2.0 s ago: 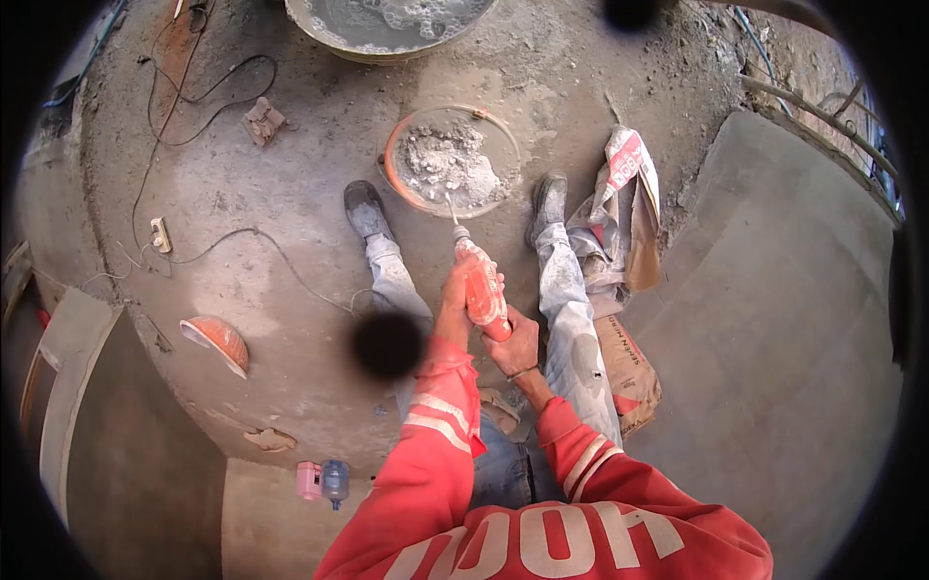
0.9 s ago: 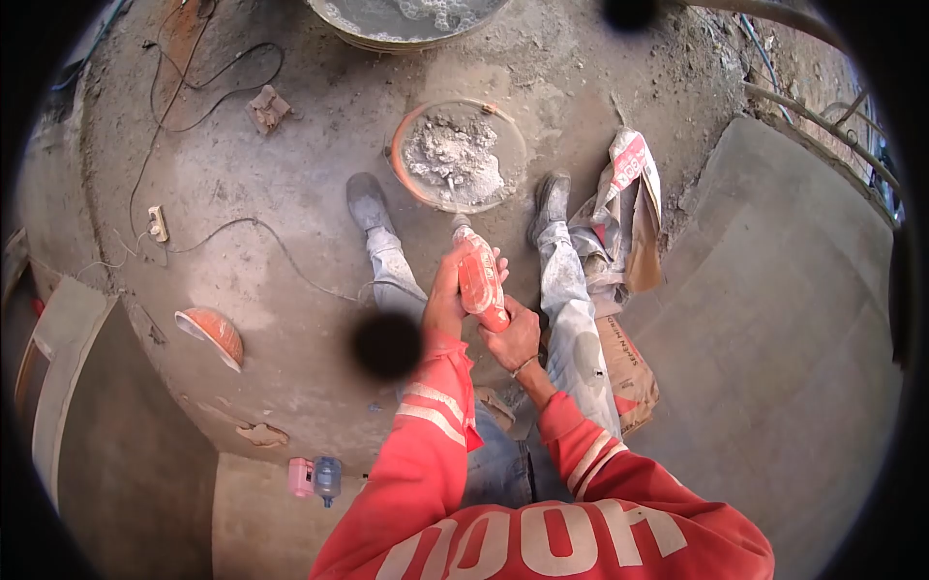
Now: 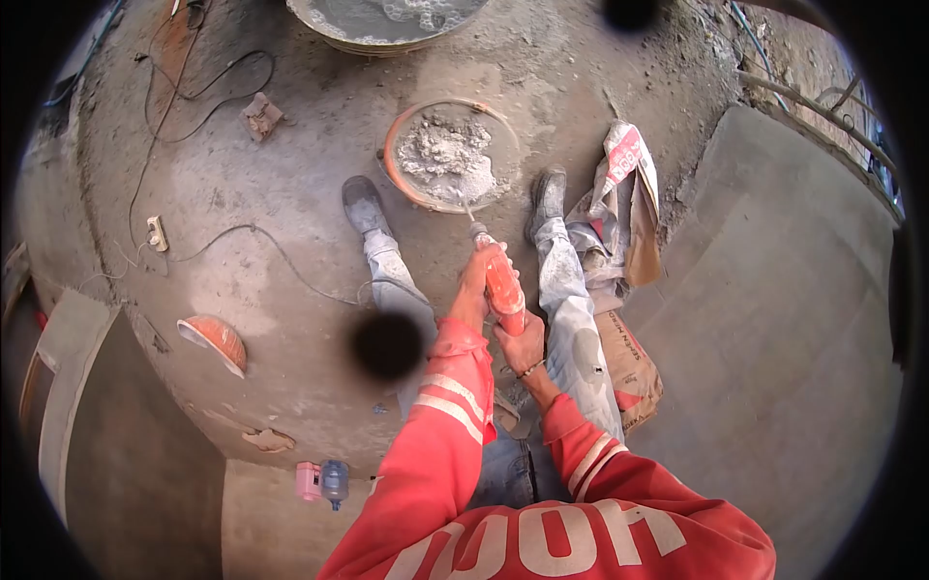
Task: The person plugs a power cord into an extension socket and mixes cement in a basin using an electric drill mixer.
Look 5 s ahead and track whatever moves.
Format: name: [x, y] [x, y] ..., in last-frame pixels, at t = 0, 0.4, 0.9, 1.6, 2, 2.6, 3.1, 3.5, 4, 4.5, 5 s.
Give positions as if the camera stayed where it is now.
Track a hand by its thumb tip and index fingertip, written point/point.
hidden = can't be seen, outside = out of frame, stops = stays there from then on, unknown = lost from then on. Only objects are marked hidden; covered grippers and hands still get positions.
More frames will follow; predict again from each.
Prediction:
orange electric drill mixer: [499, 277] [502, 278] [511, 255] [501, 229] [528, 222] [548, 230] [528, 283] [540, 281] [548, 276] [547, 272] [548, 268]
left hand: [500, 245]/[501, 251] [503, 246]/[505, 251] [511, 220]/[513, 230] [487, 188]/[501, 202] [514, 181]/[523, 194] [541, 192]/[543, 205] [529, 255]/[525, 259] [541, 254]/[520, 263] [547, 252]/[525, 263] [548, 248]/[525, 261] [547, 244]/[528, 257]
right hand: [496, 328]/[502, 317] [499, 328]/[503, 313] [508, 307]/[515, 294] [512, 279]/[519, 262] [541, 269]/[544, 253] [551, 278]/[557, 274] [520, 329]/[524, 320] [533, 323]/[524, 308] [544, 316]/[529, 304] [549, 306]/[537, 303] [553, 296]/[544, 293]

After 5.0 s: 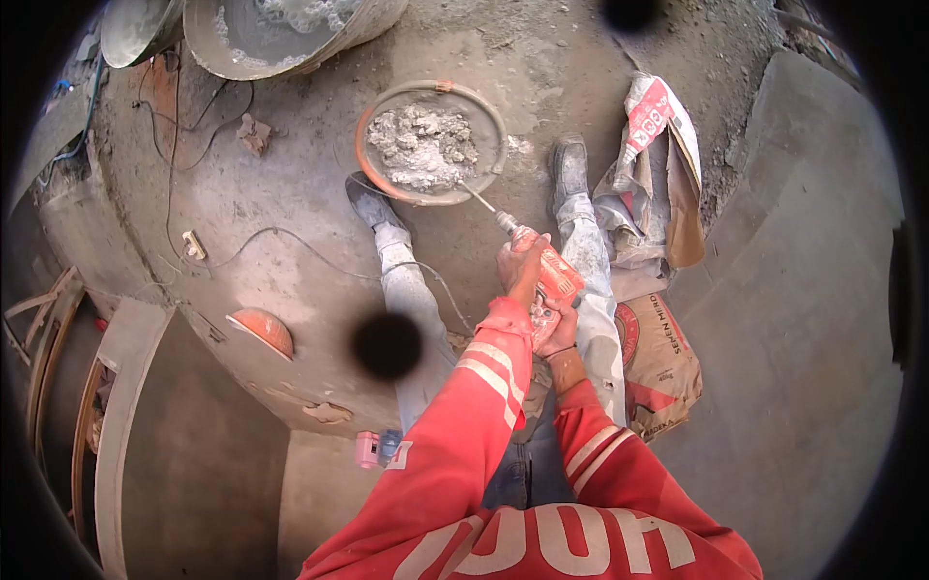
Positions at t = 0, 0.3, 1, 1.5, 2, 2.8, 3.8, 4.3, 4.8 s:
orange electric drill mixer: [546, 262] [547, 263] [548, 264] [549, 265] [481, 274] [490, 267] [466, 254] [497, 249] [502, 252]
left hand: [544, 235]/[529, 248] [543, 237]/[525, 247] [549, 240]/[531, 250] [546, 235]/[535, 242] [472, 233]/[491, 239] [481, 225]/[489, 233] [456, 206]/[466, 216] [492, 202]/[498, 214] [494, 206]/[503, 216]
right hand: [550, 297]/[539, 293] [549, 299]/[538, 297] [548, 302]/[535, 297] [545, 311]/[537, 307] [500, 319]/[520, 312] [495, 327]/[505, 308] [470, 307]/[481, 290] [496, 307]/[509, 294] [504, 310]/[515, 292]

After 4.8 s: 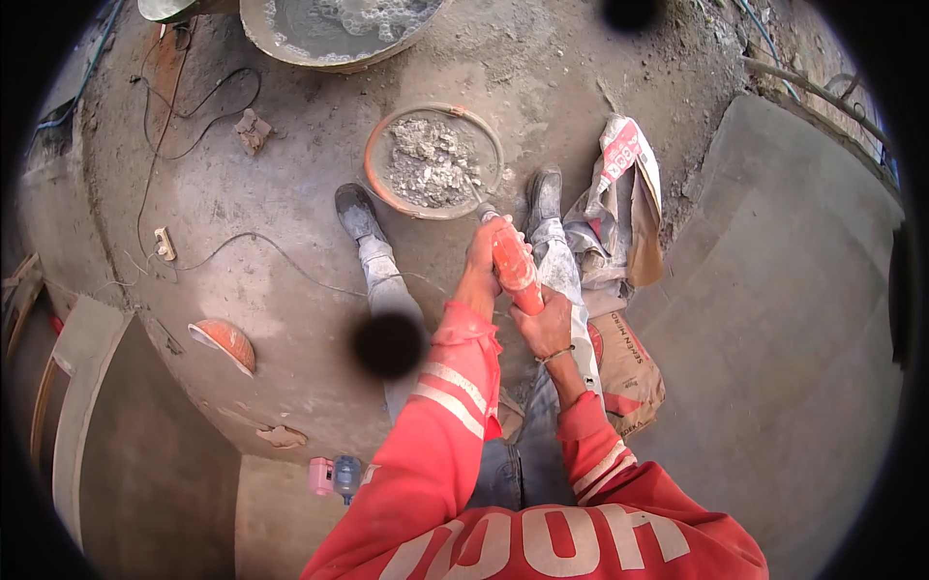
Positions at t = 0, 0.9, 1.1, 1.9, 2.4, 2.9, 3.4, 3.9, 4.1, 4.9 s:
orange electric drill mixer: [511, 257] [436, 239] [413, 243] [405, 284] [436, 289] [497, 270] [518, 270] [506, 281] [492, 284] [441, 288]
left hand: [506, 217]/[511, 227] [417, 197]/[447, 207] [397, 200]/[425, 208] [387, 248]/[408, 246] [422, 256]/[441, 257] [493, 236]/[491, 243] [510, 240]/[508, 246] [499, 244]/[504, 251] [481, 248]/[496, 252] [424, 255]/[447, 251]
right hand: [514, 306]/[521, 292] [454, 290]/[467, 276] [429, 292]/[444, 277] [421, 323]/[439, 314] [443, 338]/[453, 325] [484, 325]/[487, 331] [507, 323]/[512, 331] [502, 331]/[508, 324] [494, 333]/[502, 319] [453, 332]/[468, 323]

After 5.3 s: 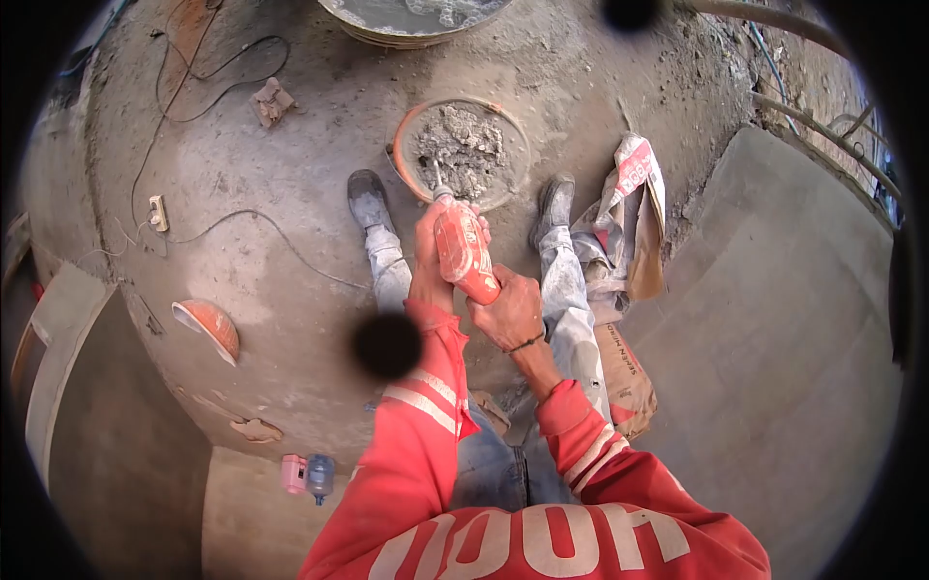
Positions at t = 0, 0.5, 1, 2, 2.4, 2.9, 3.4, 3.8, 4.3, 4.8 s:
orange electric drill mixer: [459, 241] [517, 228] [539, 247] [517, 281] [478, 275] [484, 225] [529, 211] [551, 241] [522, 281] [532, 280]
left hand: [444, 199]/[468, 205] [508, 180]/[521, 193] [536, 207]/[538, 217] [512, 244]/[513, 250] [467, 236]/[482, 242] [468, 175]/[490, 190] [511, 162]/[532, 180] [538, 195]/[548, 207] [519, 242]/[524, 248] [529, 246]/[528, 253]
right hand: [478, 293]/[487, 284] [520, 278]/[524, 267] [536, 301]/[542, 295] [508, 335]/[512, 332] [488, 324]/[495, 311] [495, 275]/[503, 256] [538, 258]/[542, 243] [557, 290]/[560, 279] [519, 328]/[526, 320] [525, 333]/[530, 333]

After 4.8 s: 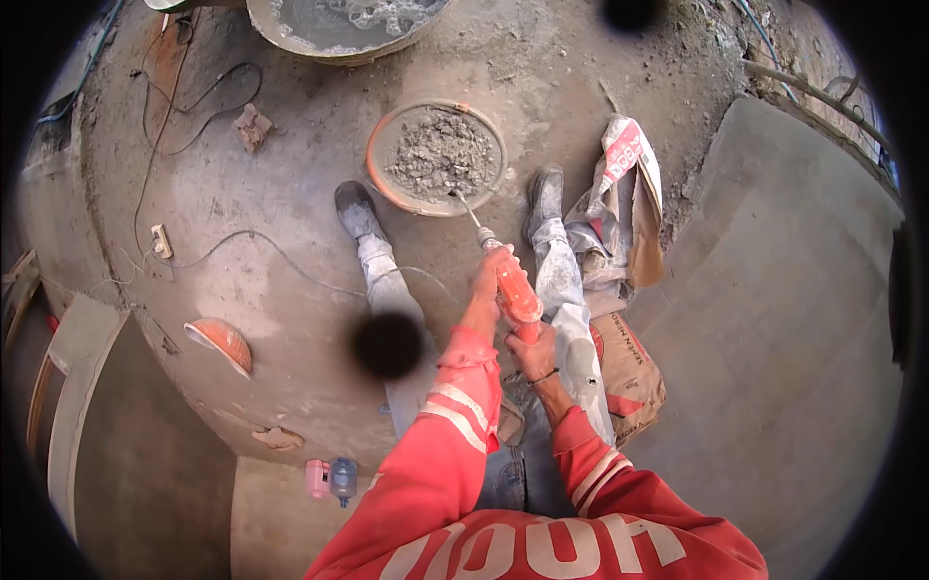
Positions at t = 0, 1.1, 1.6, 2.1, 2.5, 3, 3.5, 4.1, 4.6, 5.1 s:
orange electric drill mixer: [511, 281] [461, 271] [472, 271] [486, 269] [491, 275] [483, 291] [453, 284] [476, 234] [511, 231] [511, 268]
left hand: [505, 247]/[507, 254] [446, 231]/[463, 237] [458, 230]/[474, 236] [470, 227]/[486, 234] [478, 236]/[493, 242] [466, 255]/[486, 256] [433, 248]/[455, 247] [463, 188]/[478, 197] [501, 186]/[510, 196] [496, 226]/[510, 235]
right hand: [507, 335]/[513, 335] [469, 322]/[476, 303] [481, 320]/[486, 300] [493, 317]/[499, 301] [498, 324]/[504, 308] [494, 335]/[501, 321] [468, 326]/[482, 318] [483, 284]/[490, 267] [517, 285]/[522, 269] [516, 318]/[523, 298]

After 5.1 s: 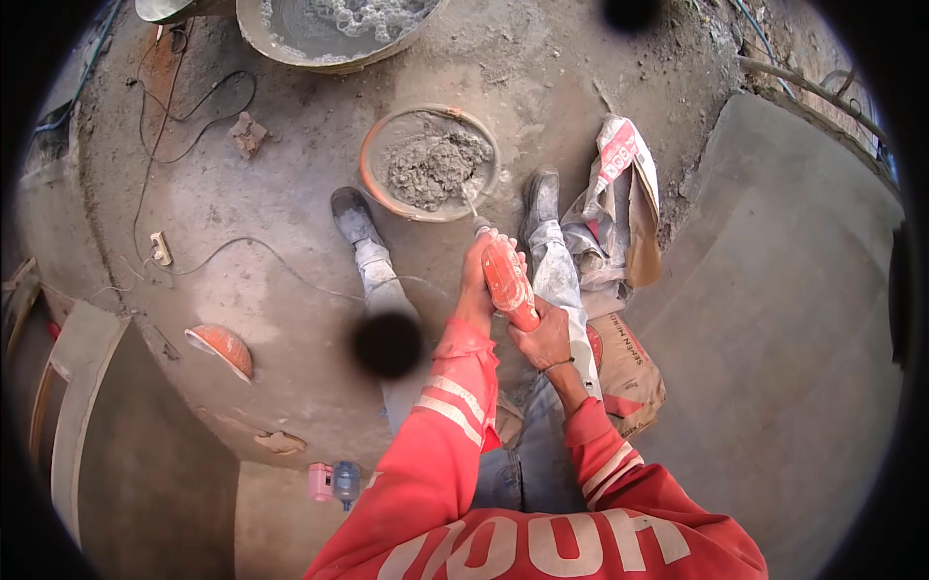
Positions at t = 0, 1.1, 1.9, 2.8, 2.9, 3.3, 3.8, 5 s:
orange electric drill mixer: [504, 273] [469, 299] [463, 295] [451, 269] [461, 265] [493, 253] [506, 269] [474, 300]
left hand: [489, 231]/[503, 239] [453, 263]/[472, 263] [443, 260]/[464, 258] [433, 228]/[452, 232] [442, 221]/[460, 227] [480, 206]/[493, 217] [494, 226]/[506, 236] [460, 265]/[476, 266]
right hand: [510, 323]/[517, 303] [480, 342]/[489, 330] [477, 339]/[486, 325] [462, 317]/[475, 306] [470, 314]/[479, 298] [496, 307]/[501, 290] [509, 320]/[515, 302] [486, 344]/[493, 332]

